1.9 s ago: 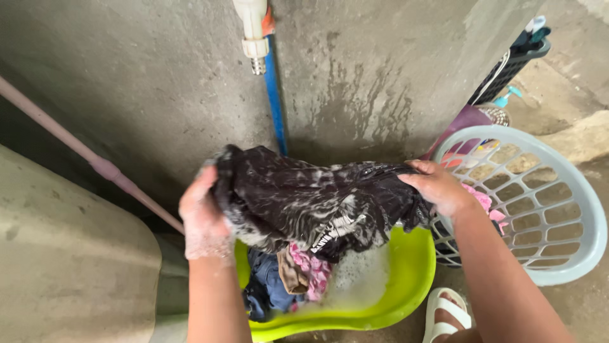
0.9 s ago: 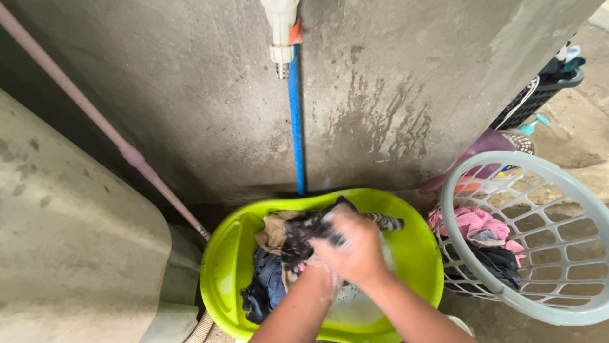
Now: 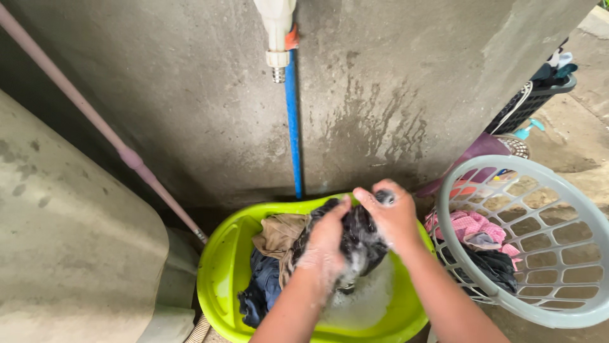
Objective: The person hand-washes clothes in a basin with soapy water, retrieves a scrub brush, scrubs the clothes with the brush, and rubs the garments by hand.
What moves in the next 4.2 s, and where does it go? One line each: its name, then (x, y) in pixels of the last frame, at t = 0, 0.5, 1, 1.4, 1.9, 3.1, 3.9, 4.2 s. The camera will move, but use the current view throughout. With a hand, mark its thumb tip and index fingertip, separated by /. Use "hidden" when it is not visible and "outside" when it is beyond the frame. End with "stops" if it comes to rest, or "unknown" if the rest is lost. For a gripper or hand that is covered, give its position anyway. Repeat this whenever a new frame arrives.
black shirt with white lettering: (352, 236) (342, 246) (343, 230) (330, 235) (341, 243) (310, 225) (331, 243) (320, 238)
left hand: (347, 205)/(359, 210) (311, 222)/(322, 227) (318, 198)/(324, 199) (341, 211)/(353, 210) (318, 202)/(327, 211) (237, 182)/(296, 176) (312, 208)/(330, 209) (279, 176)/(320, 186)
right hand: (358, 194)/(371, 200) (395, 232)/(388, 226) (398, 217)/(405, 210) (324, 238)/(331, 232) (358, 198)/(361, 205) (354, 231)/(350, 229) (334, 231)/(339, 213) (336, 218)/(357, 194)

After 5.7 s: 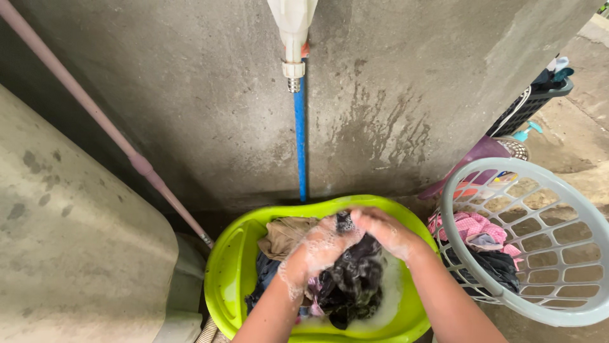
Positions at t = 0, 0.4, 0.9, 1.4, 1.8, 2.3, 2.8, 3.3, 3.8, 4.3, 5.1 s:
black shirt with white lettering: (352, 272) (370, 248) (336, 253) (346, 279) (350, 264) (372, 227) (342, 284) (348, 268) (324, 218) (351, 254) (322, 236)
left hand: (359, 230)/(350, 216) (348, 248)/(357, 231) (315, 195)/(326, 197) (343, 217)/(357, 223) (334, 208)/(341, 221) (329, 203)/(358, 219) (349, 231)/(357, 234) (355, 239)/(350, 248) (270, 178)/(292, 171) (337, 222)/(345, 224) (305, 213)/(315, 211)
right hand: (355, 215)/(348, 211) (400, 186)/(397, 180) (347, 267)/(346, 242) (335, 214)/(333, 217) (341, 203)/(350, 212) (433, 176)/(422, 174) (336, 217)/(337, 218) (347, 200)/(355, 191) (370, 222)/(365, 219) (361, 211)/(363, 202) (347, 199)/(346, 200)

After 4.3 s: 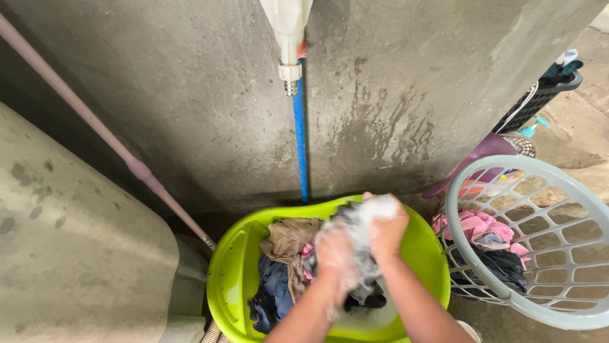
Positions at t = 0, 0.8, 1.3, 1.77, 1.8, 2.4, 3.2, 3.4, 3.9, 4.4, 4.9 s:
black shirt with white lettering: (358, 252) (327, 235) (333, 228) (337, 236) (336, 236) (334, 244) (337, 231) (342, 244) (338, 238) (336, 248) (331, 240)
left hand: (343, 220)/(351, 221) (310, 212)/(320, 209) (318, 202)/(311, 211) (330, 224)/(345, 226) (331, 222)/(346, 224) (326, 212)/(341, 215) (266, 193)/(290, 195) (322, 204)/(339, 209) (330, 209)/(344, 210) (307, 202)/(338, 216) (338, 210)/(345, 217)
right hand: (367, 209)/(369, 199) (353, 197)/(352, 198) (373, 249)/(378, 243) (323, 236)/(323, 229) (333, 229)/(330, 222) (333, 225)/(333, 225) (388, 201)/(376, 191) (361, 218)/(351, 208) (356, 254)/(361, 230) (353, 241)/(355, 217) (339, 235)/(340, 232)

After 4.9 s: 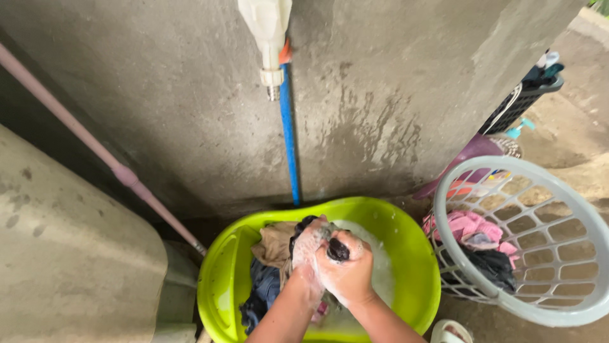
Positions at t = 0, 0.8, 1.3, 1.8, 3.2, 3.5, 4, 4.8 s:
black shirt with white lettering: (322, 248) (332, 258) (329, 241) (324, 238) (329, 262) (332, 263) (322, 240) (322, 244)
left hand: (328, 217)/(335, 224) (342, 225)/(346, 230) (293, 204)/(312, 208) (311, 219)/(311, 206) (295, 235)/(308, 234) (268, 221)/(287, 221) (195, 202)/(266, 194) (273, 195)/(298, 198)
right hand: (329, 243)/(330, 240) (342, 216)/(341, 228) (368, 204)/(368, 209) (349, 251)/(352, 244) (370, 202)/(368, 212) (383, 210)/(384, 223) (407, 196)/(401, 199) (351, 239)/(345, 232)

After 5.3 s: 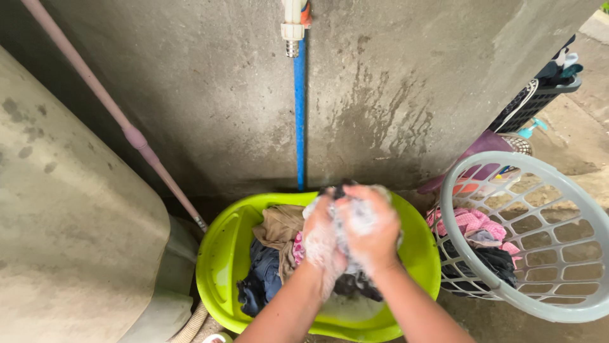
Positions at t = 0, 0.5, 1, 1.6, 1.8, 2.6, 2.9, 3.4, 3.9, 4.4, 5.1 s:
black shirt with white lettering: (346, 243) (346, 251) (356, 256) (364, 264) (344, 273) (346, 272) (344, 280) (359, 256) (357, 263) (350, 261) (327, 239)
left hand: (330, 195)/(341, 201) (349, 217)/(333, 216) (350, 244)/(355, 235) (363, 222)/(369, 224) (352, 211)/(361, 217) (344, 207)/(357, 213) (352, 212)/(368, 213) (351, 204)/(349, 218) (347, 209)/(361, 214) (359, 240)/(352, 250) (305, 190)/(323, 197)
right hand: (338, 211)/(346, 196) (376, 189)/(372, 193) (378, 206)/(367, 207) (365, 198)/(364, 208) (334, 220)/(343, 235) (349, 194)/(352, 207) (344, 207)/(342, 216) (378, 202)/(380, 189) (352, 193)/(355, 201) (341, 187)/(351, 184) (329, 236)/(335, 218)

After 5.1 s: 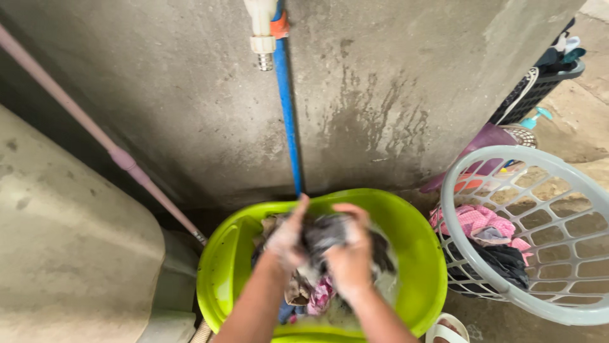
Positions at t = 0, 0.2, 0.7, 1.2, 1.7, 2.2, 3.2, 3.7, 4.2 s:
black shirt with white lettering: (325, 244) (326, 243) (332, 242) (314, 238) (303, 238) (307, 243) (314, 244) stops
left hand: (301, 195)/(320, 201) (320, 209)/(341, 212) (311, 200)/(328, 205) (278, 171)/(295, 184) (300, 193)/(315, 196) (322, 209)/(327, 204) (303, 299)/(319, 276) (314, 276)/(317, 266) (308, 339)/(318, 272)
right hand: (326, 241)/(331, 222) (318, 248)/(321, 225) (346, 221)/(345, 211) (343, 247)/(345, 240) (300, 242)/(309, 219) (315, 222)/(326, 221) (351, 304)/(348, 299) (358, 254)/(351, 238) (341, 283)/(340, 258)

